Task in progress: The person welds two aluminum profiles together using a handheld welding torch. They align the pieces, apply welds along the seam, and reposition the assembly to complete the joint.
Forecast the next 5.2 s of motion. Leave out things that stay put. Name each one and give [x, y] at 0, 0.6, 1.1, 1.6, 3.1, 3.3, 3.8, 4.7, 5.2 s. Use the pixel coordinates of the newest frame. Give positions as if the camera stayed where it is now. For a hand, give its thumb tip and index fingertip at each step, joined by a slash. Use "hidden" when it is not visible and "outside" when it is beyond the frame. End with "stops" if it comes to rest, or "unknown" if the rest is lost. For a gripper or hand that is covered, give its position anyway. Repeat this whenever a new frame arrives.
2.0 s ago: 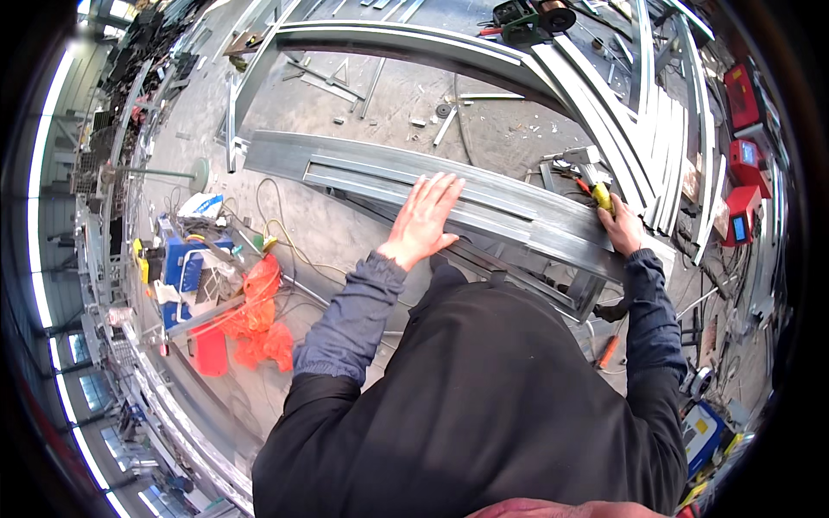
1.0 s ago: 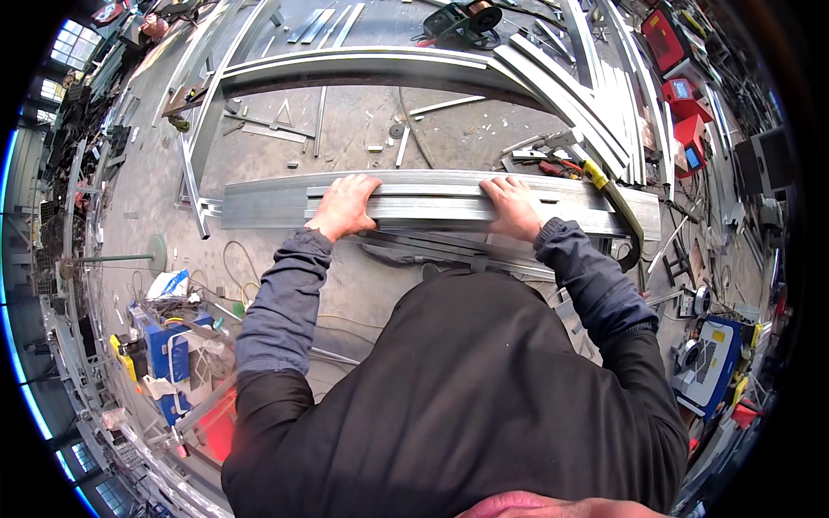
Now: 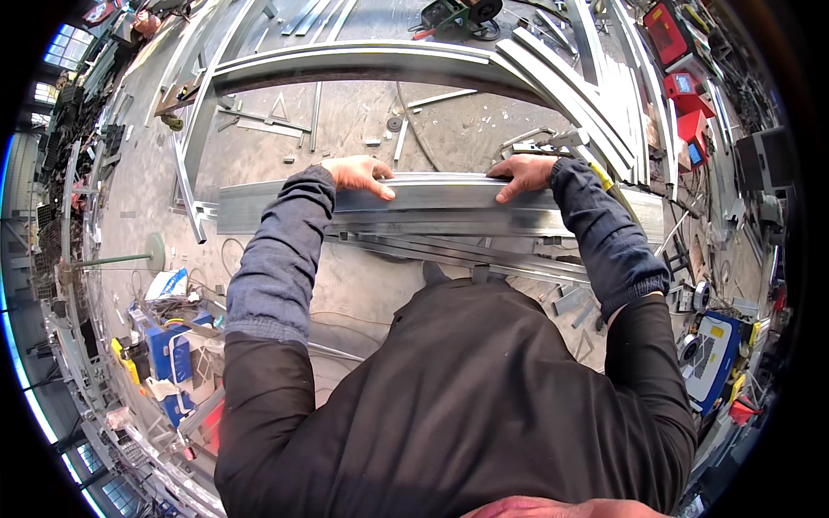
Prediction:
handheld welding torch with grey body and yellow grip: [579, 146] [579, 146] [579, 146] [579, 146] [579, 146] [579, 146] [579, 146] [581, 167] [625, 162]
left hand: [389, 201]/[388, 179] [393, 193]/[393, 173] [394, 181]/[395, 168] [405, 185]/[395, 167] [478, 212]/[469, 170] [467, 209]/[463, 170] [469, 208]/[466, 172] [473, 217]/[456, 174] [478, 214]/[460, 173]
right hand: [498, 205]/[490, 178] [490, 194]/[491, 177] [485, 195]/[479, 171] [474, 182]/[478, 170] [484, 208]/[485, 170] [482, 209]/[484, 170] [484, 208]/[487, 170] [584, 163]/[574, 169] [641, 190]/[629, 202]

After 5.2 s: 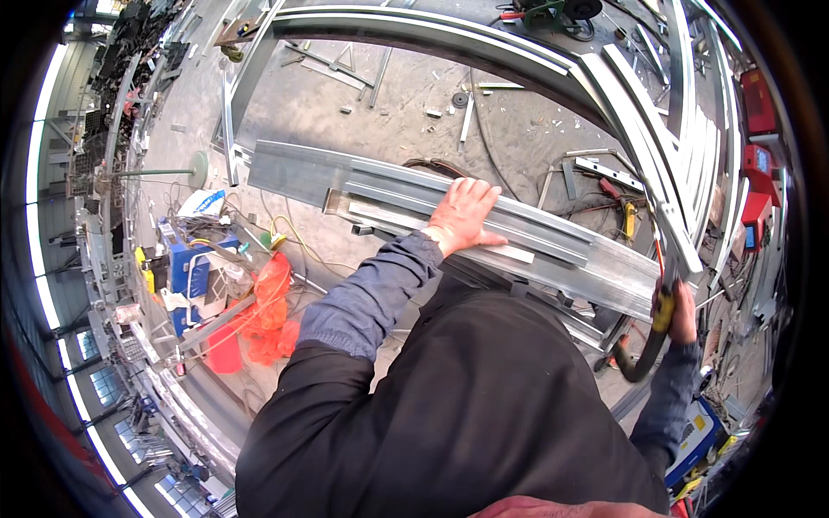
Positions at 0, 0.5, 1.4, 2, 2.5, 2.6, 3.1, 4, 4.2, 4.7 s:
handheld welding torch with grey body and yellow grip: [675, 246] [589, 248] [414, 142] [408, 149] [409, 150] [409, 149] [408, 151] [410, 151] stops
left hand: [502, 241]/[497, 192] [482, 234]/[473, 187] [481, 245]/[480, 207] [484, 244]/[478, 225] [485, 240]/[482, 218] [484, 243]/[481, 218] [484, 245]/[482, 219] [480, 238]/[473, 218] [480, 245]/[479, 214] [480, 243]/[471, 224]
right hand: [678, 281]/[662, 284] [594, 318]/[577, 275] [439, 144]/[440, 177] [432, 152]/[430, 184] [432, 153]/[429, 184] [431, 151]/[429, 183] [430, 152]/[431, 185] [434, 153]/[436, 185] [438, 154]/[441, 186] [439, 153]/[444, 187]

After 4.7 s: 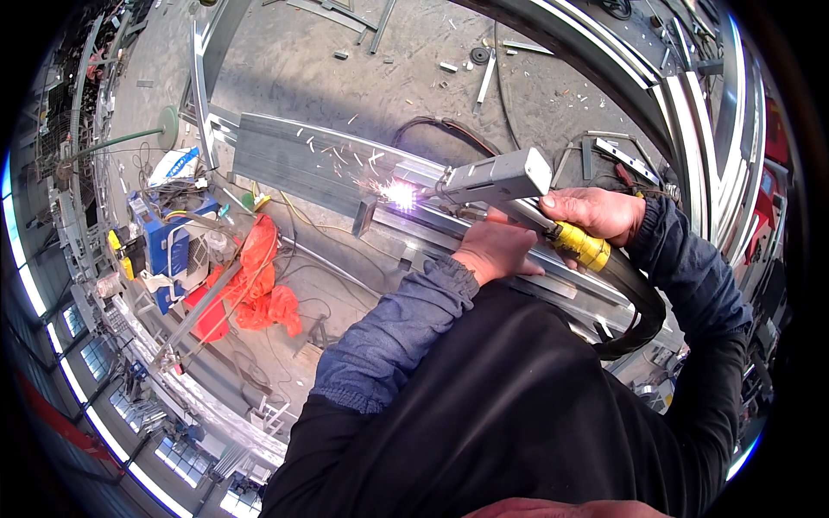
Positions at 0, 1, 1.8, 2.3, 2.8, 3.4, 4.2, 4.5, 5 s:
handheld welding torch with grey body and yellow grip: [505, 184] [511, 188] [487, 251] [436, 273] [438, 268] [442, 268] [450, 267] [451, 270] [457, 270]
left hand: [536, 271]/[524, 243] [539, 273]/[524, 244] [542, 238]/[544, 220] [545, 243]/[548, 216] [547, 250]/[548, 213] [546, 246]/[550, 211] [545, 257]/[553, 207] [543, 259]/[551, 209] [541, 261]/[547, 215]
right hand: [540, 198]/[528, 228] [546, 204]/[537, 232] [515, 303]/[500, 269] [465, 323]/[465, 275] [465, 317]/[465, 270] [467, 317]/[468, 272] [477, 314]/[476, 271] [477, 318]/[479, 275] [485, 317]/[486, 276]

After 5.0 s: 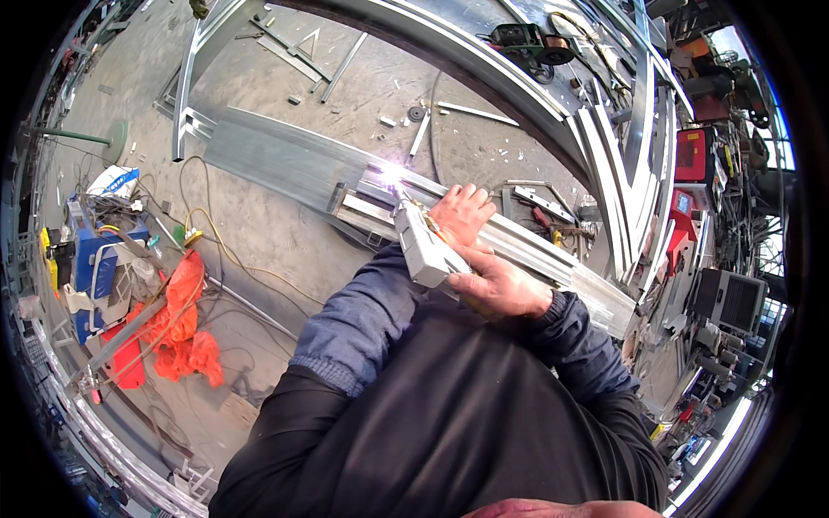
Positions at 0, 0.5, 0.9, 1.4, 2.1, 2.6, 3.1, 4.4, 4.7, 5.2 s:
handheld welding torch with grey body and yellow grip: [422, 243] [552, 269] [524, 293] [520, 290] [514, 286] [516, 288] [518, 289] [558, 298] [603, 258] [552, 226]
short silver metal channel profile: [468, 220] [470, 227] [476, 226] [477, 227] [483, 225] stops
left hand: [486, 252]/[488, 211] [481, 243]/[477, 197] [434, 223]/[447, 185] [431, 221]/[443, 176] [438, 213]/[443, 177] [432, 217]/[443, 174] [409, 250]/[399, 209] [398, 253]/[395, 217] [405, 253]/[396, 218] [401, 261]/[391, 223]
right hand: [454, 280]/[446, 251] [572, 311]/[550, 281] [552, 322]/[531, 294] unknown

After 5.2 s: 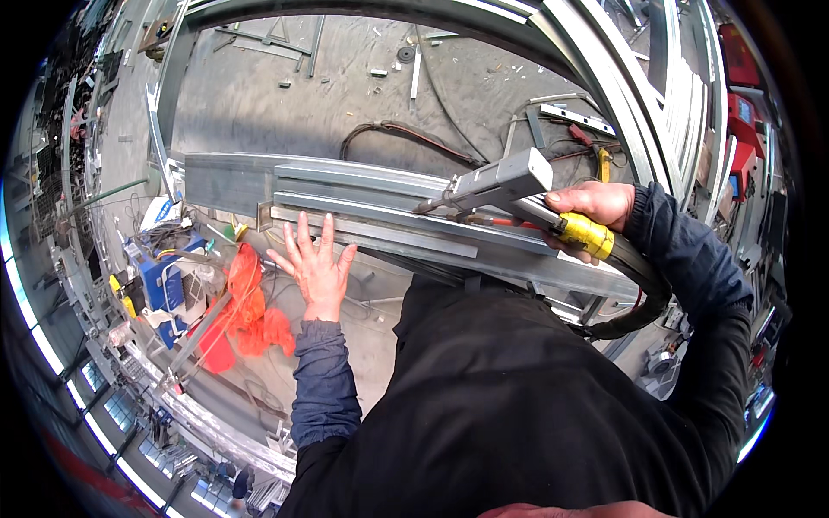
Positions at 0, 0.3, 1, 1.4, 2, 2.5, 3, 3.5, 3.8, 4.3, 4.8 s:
handheld welding torch with grey body and yellow grip: [505, 186] [501, 183] [498, 181] [496, 182] [504, 182] [508, 183] [508, 184] [510, 186] [538, 196] [573, 306] [558, 311]
short silver metal channel profile: [414, 198] [414, 198] [414, 198] [414, 198] [414, 198] [414, 198] [414, 198] [414, 198] [414, 198] [433, 208] [427, 201]
left hand: [354, 246]/[331, 215] [369, 248]/[342, 215] [367, 246]/[341, 216] [367, 247]/[340, 216] [367, 248]/[339, 216] [367, 248]/[334, 215] [350, 273]/[334, 271] [391, 291]/[383, 286] [408, 285]/[401, 276] [497, 242]/[506, 194] [495, 236]/[506, 183]
right hand: [544, 193]/[550, 242] [539, 187]/[547, 237] [534, 185]/[548, 238] [536, 191]/[519, 226] [540, 190]/[554, 241] [545, 190]/[548, 236] [545, 191]/[545, 237] [548, 197]/[553, 241] [579, 212]/[567, 257] [593, 343]/[583, 302] [580, 349]/[575, 312]

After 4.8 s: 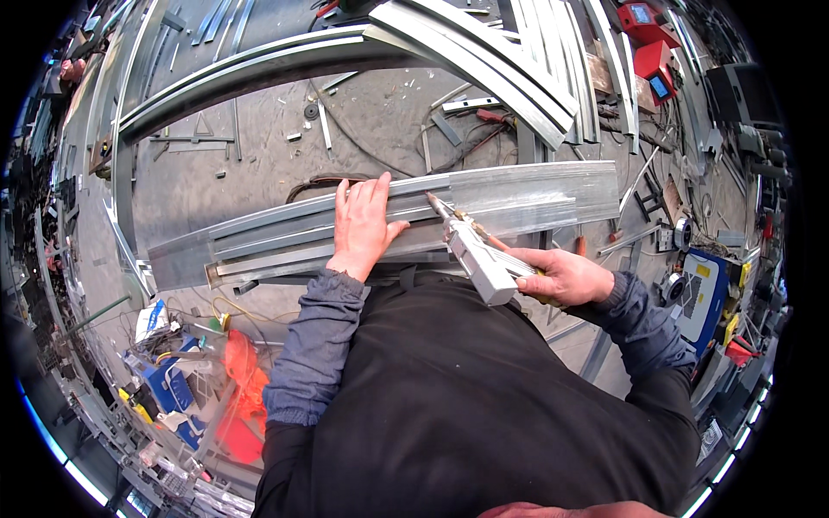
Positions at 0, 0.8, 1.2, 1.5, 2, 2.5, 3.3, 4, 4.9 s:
handheld welding torch with grey body and yellow grip: [478, 259] [477, 258] [481, 256] [484, 255] [486, 255] [488, 256] [549, 227] [503, 165] [504, 166]
left hand: [403, 224]/[386, 173] [402, 226]/[375, 164] [399, 228]/[372, 163] [395, 228]/[370, 162] [396, 231]/[371, 164] [393, 230]/[371, 168] [396, 229]/[370, 167] [393, 239]/[369, 180] [391, 241]/[362, 175]
right hand: [517, 284]/[500, 254] [515, 282]/[498, 254] [517, 279]/[500, 253] [521, 280]/[502, 255] [522, 279]/[504, 251] [524, 278]/[506, 252] [602, 247]/[561, 231] [537, 151]/[546, 180] [540, 154]/[552, 186]

